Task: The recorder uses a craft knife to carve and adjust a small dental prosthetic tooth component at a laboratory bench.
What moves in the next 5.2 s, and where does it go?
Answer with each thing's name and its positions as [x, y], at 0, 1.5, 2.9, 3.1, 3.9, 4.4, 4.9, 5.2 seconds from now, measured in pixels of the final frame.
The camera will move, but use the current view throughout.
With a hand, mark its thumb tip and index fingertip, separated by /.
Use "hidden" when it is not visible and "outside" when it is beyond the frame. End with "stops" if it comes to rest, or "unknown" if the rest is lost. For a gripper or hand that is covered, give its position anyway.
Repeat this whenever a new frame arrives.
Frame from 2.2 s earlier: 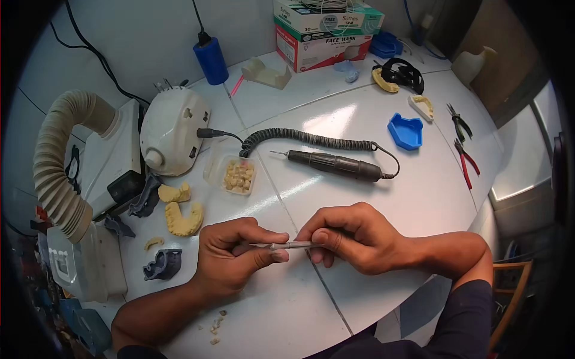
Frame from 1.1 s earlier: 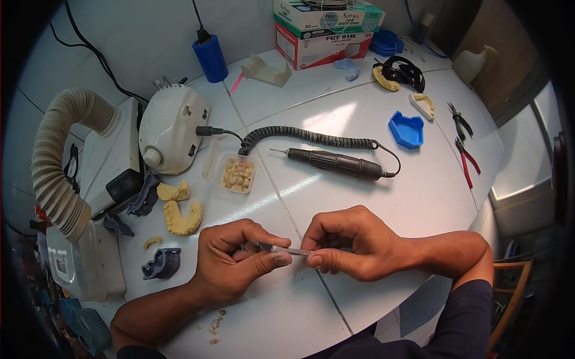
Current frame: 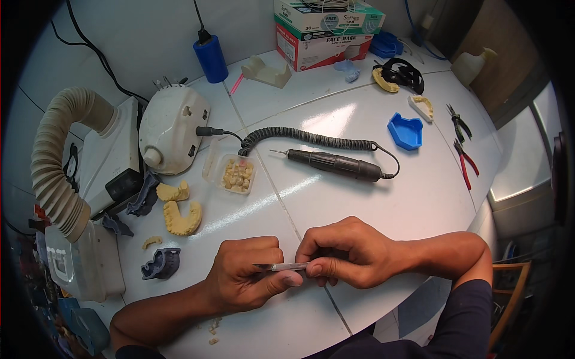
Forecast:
silver craft knife: [298, 267] [304, 291] [299, 284] [300, 281] [307, 224] [318, 213] [352, 175] [350, 200]
small ivory prosthetic tooth: hidden hidden hidden hidden hidden [256, 224] [269, 225] [275, 231]
left hand: [303, 282]/[270, 279] [306, 300]/[285, 294] [306, 297]/[272, 290] [308, 293]/[272, 290] [279, 240]/[277, 239] [265, 233]/[273, 211] [268, 230]/[269, 215] [277, 234]/[275, 220]
right hand: [307, 272]/[306, 269] [313, 289]/[318, 309] [308, 279]/[310, 296] [308, 282]/[308, 290] [315, 233]/[307, 230] [324, 210]/[307, 205] [343, 183]/[318, 167] [345, 207]/[318, 205]

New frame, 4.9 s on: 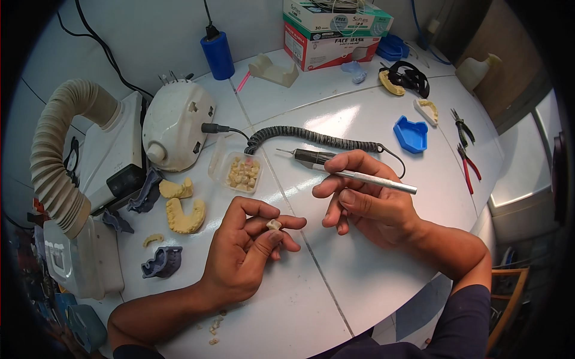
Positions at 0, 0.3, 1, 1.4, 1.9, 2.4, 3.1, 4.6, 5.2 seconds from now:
silver craft knife: [359, 177] [358, 201] [353, 216] [352, 214] [350, 215] [348, 216] [352, 213] [348, 221] [346, 222]
small ivory prosthetic tooth: [274, 225] [280, 231] stops
left hand: [274, 230]/[275, 215] [283, 234]/[280, 221] [282, 236]/[278, 221] [282, 236]/[277, 219] [282, 241]/[278, 224] stops
right hand: [350, 184]/[325, 168] [352, 209]/[326, 206] [336, 223]/[321, 215] [331, 228]/[318, 216] [327, 229]/[314, 219] [326, 229]/[314, 220] [329, 225]/[318, 220] [323, 232]/[312, 225] [323, 231]/[313, 220]

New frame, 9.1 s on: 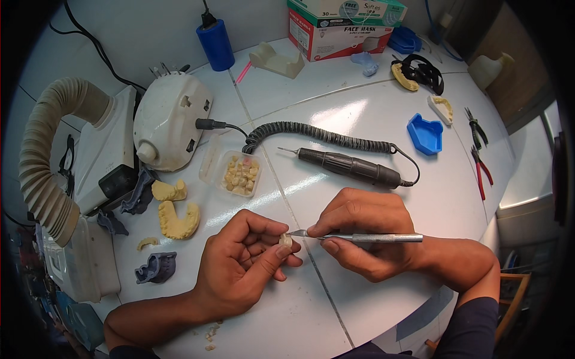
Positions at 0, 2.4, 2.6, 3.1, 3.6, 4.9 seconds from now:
silver craft knife: [356, 238] [355, 232] [354, 232] [360, 216] [365, 212] [360, 256]
small ivory prosthetic tooth: [286, 241] [285, 243] [283, 243] [286, 240] [294, 248] [296, 257]
left hand: [282, 247]/[278, 230] [283, 250]/[279, 235] [282, 249]/[278, 233] [284, 248]/[285, 230] [287, 253]/[290, 238] [292, 264]/[294, 252]
right hand: [328, 243]/[316, 232] [328, 239]/[320, 232] [327, 237]/[318, 231] [335, 223]/[323, 224] [352, 211]/[333, 224] [335, 258]/[321, 249]

